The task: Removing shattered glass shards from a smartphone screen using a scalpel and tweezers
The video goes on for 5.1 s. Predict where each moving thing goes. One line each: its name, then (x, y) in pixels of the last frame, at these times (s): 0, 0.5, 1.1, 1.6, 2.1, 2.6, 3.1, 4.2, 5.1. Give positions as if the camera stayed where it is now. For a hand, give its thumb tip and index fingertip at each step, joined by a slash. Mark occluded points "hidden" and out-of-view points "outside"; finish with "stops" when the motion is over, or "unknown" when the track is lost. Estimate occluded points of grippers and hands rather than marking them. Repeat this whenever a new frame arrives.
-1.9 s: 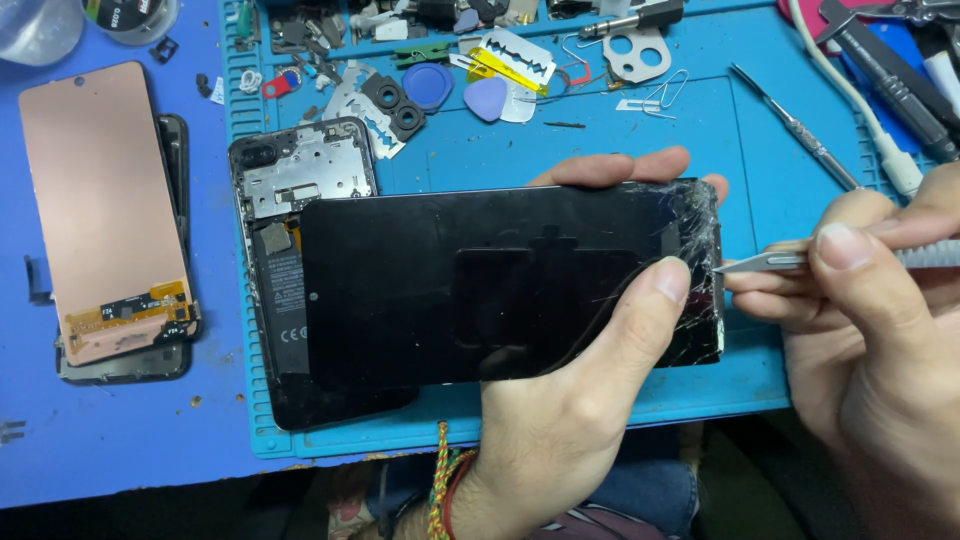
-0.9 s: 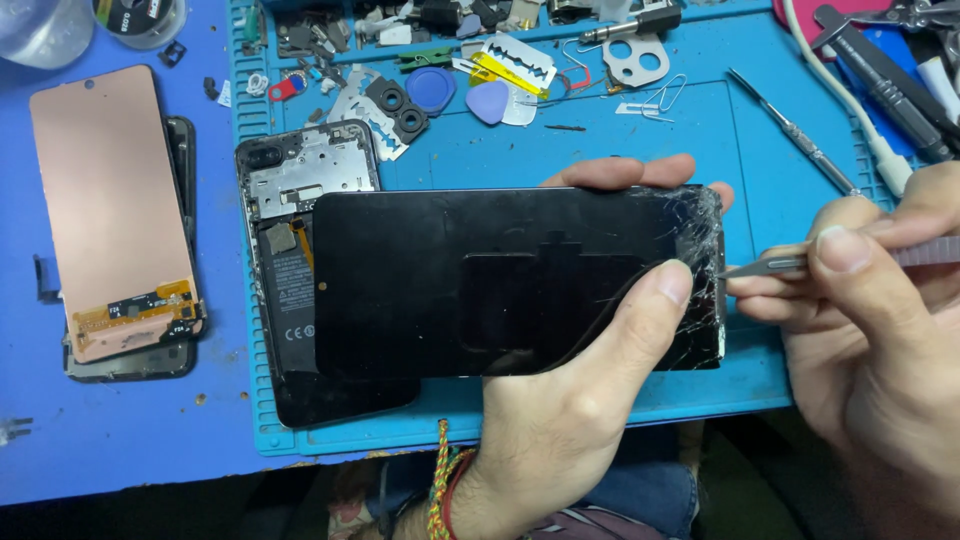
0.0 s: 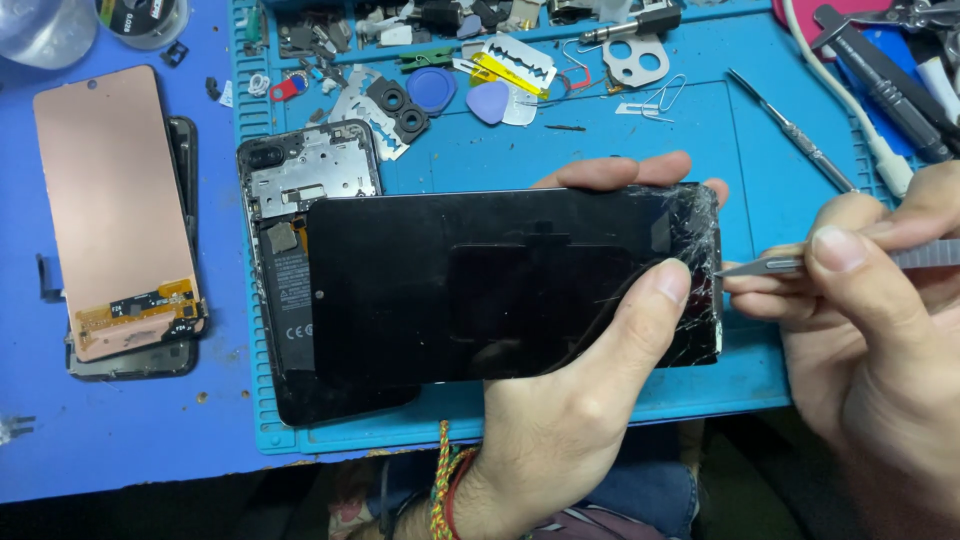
metal scalpel: (867, 260) (864, 255) (868, 250) (866, 254) (865, 253) (867, 252) (867, 250) (890, 243) (879, 250)
left hand: (682, 259)/(665, 188) (678, 260)/(662, 190) (684, 267)/(707, 207) (679, 260)/(677, 191) (684, 258)/(665, 189) (687, 261)/(666, 187) (683, 256)/(657, 183) (683, 260)/(633, 170) (682, 245)/(620, 166)
right hand: (829, 230)/(882, 224) (827, 226)/(879, 215) (829, 217)/(879, 216) (835, 225)/(876, 214) (821, 225)/(874, 216) (821, 218)/(873, 214) (828, 210)/(871, 223) (875, 236)/(905, 200) (868, 230)/(877, 219)

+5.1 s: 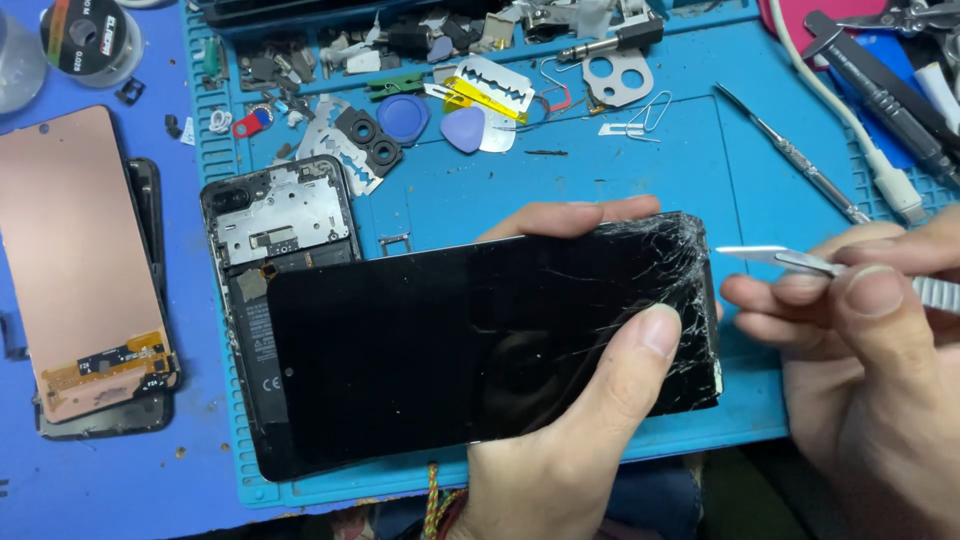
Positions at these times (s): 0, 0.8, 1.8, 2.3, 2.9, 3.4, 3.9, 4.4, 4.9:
cracked black phone screen: (497, 342) (503, 318) (501, 290) (497, 297) (488, 307) (492, 307) (496, 313) stops
metal scalpel: (878, 282) (882, 287) (887, 269) (884, 273) (882, 280) (886, 272) (887, 277) (895, 269) (891, 277)
left hand: (663, 318)/(595, 225) (667, 283)/(591, 206) (670, 255)/(600, 189) (660, 262)/(596, 194) (657, 266)/(593, 199) (658, 275)/(594, 201) (661, 278)/(603, 202) stops
right hand: (865, 264)/(874, 246) (797, 259)/(837, 273) (814, 248)/(837, 258) (814, 252)/(841, 257) (812, 253)/(841, 265) (817, 242)/(847, 254) stops

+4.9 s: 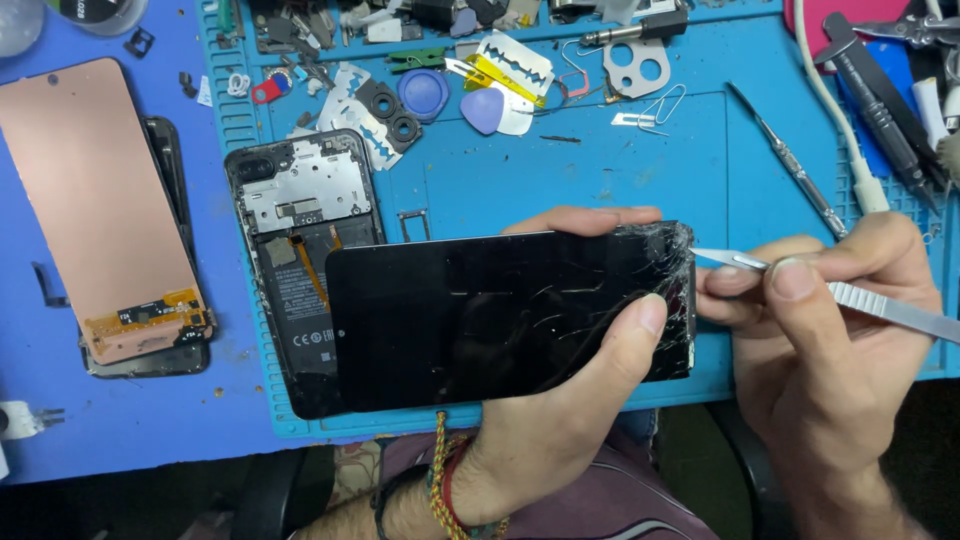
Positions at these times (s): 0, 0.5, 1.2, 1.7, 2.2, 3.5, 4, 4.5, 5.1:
metal scalpel: (837, 294) (835, 295) (839, 294) (836, 300) (841, 305) (842, 307) (851, 302) (847, 313) (844, 301)
right hand: (784, 263)/(808, 268) (786, 262)/(807, 271) (786, 254)/(817, 268) (782, 267)/(812, 274) (787, 269)/(810, 279) (788, 272)/(814, 281) (796, 262)/(820, 272) (793, 279)/(813, 288) (792, 255)/(818, 271)

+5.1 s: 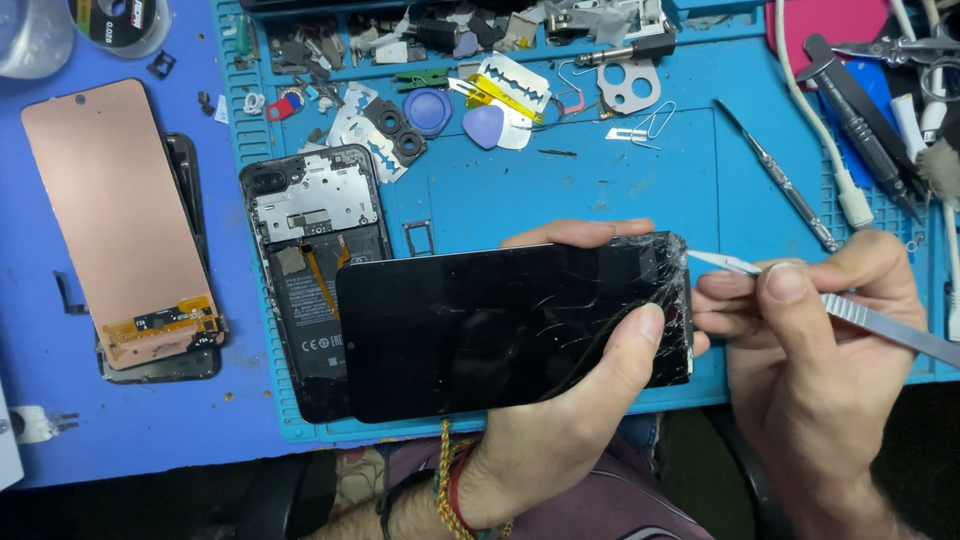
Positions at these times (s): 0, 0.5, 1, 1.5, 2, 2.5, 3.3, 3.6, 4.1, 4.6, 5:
metal scalpel: (830, 305) (829, 314) (838, 316) (835, 312) (831, 316) (838, 311) (842, 319) (838, 317) (848, 310) (846, 321) (847, 330)
left hand: (652, 317)/(611, 244) (647, 318)/(607, 245) (651, 317)/(605, 247) (659, 326)/(620, 253) (663, 330)/(623, 255) (663, 333)/(622, 260) (657, 321)/(612, 251) (659, 326)/(618, 252) (670, 336)/(628, 259) stops
right hand: (779, 261)/(805, 275) (774, 280)/(798, 285) (785, 278)/(807, 290) (788, 264)/(818, 275) (774, 278)/(811, 291) (787, 276)/(819, 283) (792, 278)/(823, 290) (780, 280)/(811, 291) (797, 271)/(830, 287) (794, 287)/(821, 296) (794, 295)/(817, 306)

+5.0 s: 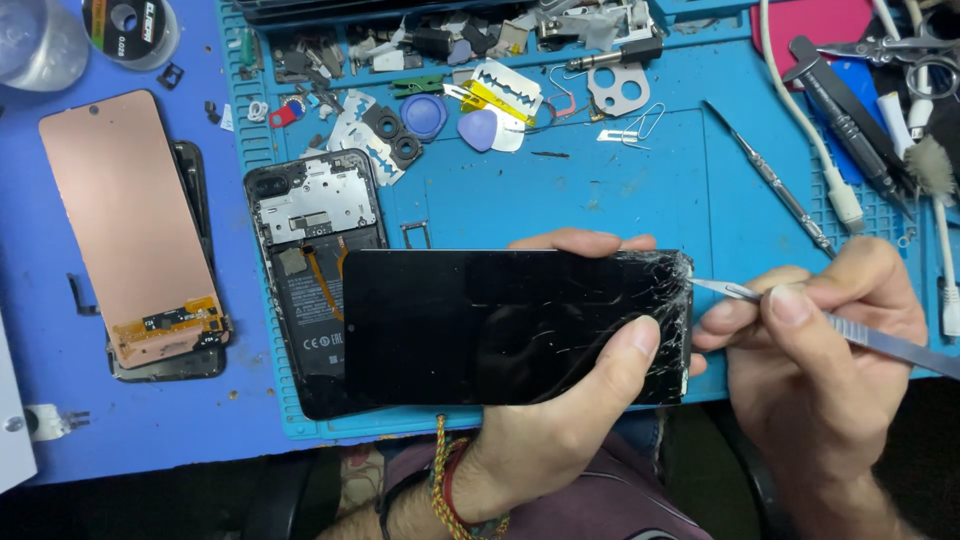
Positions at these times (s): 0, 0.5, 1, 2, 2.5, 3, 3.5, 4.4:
cracked black phone screen: (516, 327) (524, 325) (521, 319) (522, 338) (530, 341) (538, 331) (547, 331) (436, 418)
metal scalpel: (833, 322) (853, 319) (860, 318) (935, 291) (816, 270) (800, 269) (786, 268) (724, 271)
left hand: (649, 330)/(611, 253) (656, 340)/(618, 256) (653, 335)/(616, 254) (665, 347)/(636, 266) (672, 353)/(645, 272) (683, 347)/(654, 269) (687, 352)/(663, 272) (581, 386)/(519, 316)
right hand: (781, 289)/(803, 300) (799, 286)/(818, 300) (801, 287)/(819, 300) (956, 253)/(855, 222) (702, 276)/(715, 285) (715, 268)/(724, 280) (734, 266)/(726, 270) (661, 271)/(667, 258)

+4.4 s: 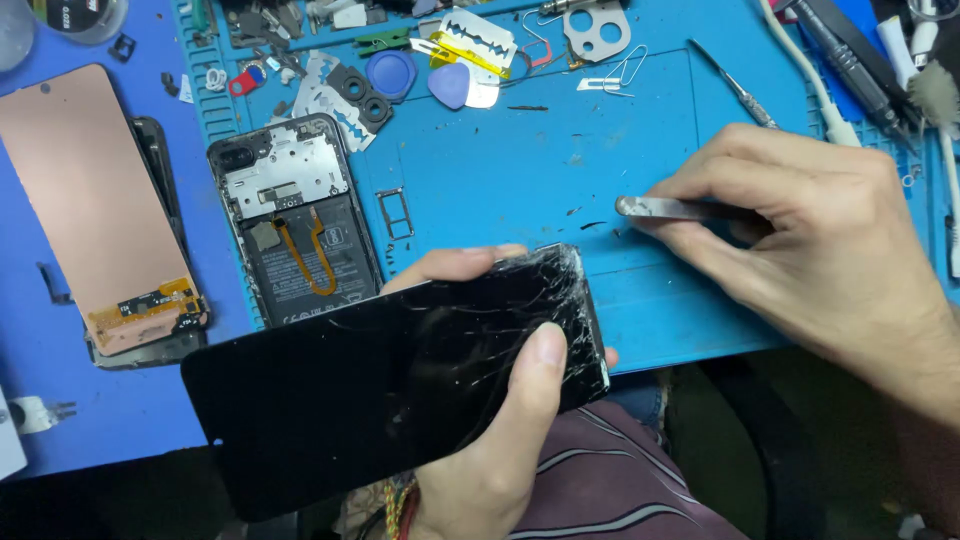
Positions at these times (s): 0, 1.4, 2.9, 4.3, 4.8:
cracked black phone screen: (405, 378) (472, 360) (447, 354) (407, 369) (407, 366)
metal scalpel: (713, 213) (833, 323) (759, 234) (741, 252) (738, 250)
left hand: (557, 335)/(492, 269) (599, 348)/(545, 273) (569, 321)/(521, 267) (511, 320)/(479, 264) (513, 322)/(479, 263)
right hand: (647, 218)/(652, 205) (884, 294)/(789, 322) (751, 221)/(749, 218) (725, 226)/(722, 259) (725, 227)/(731, 246)

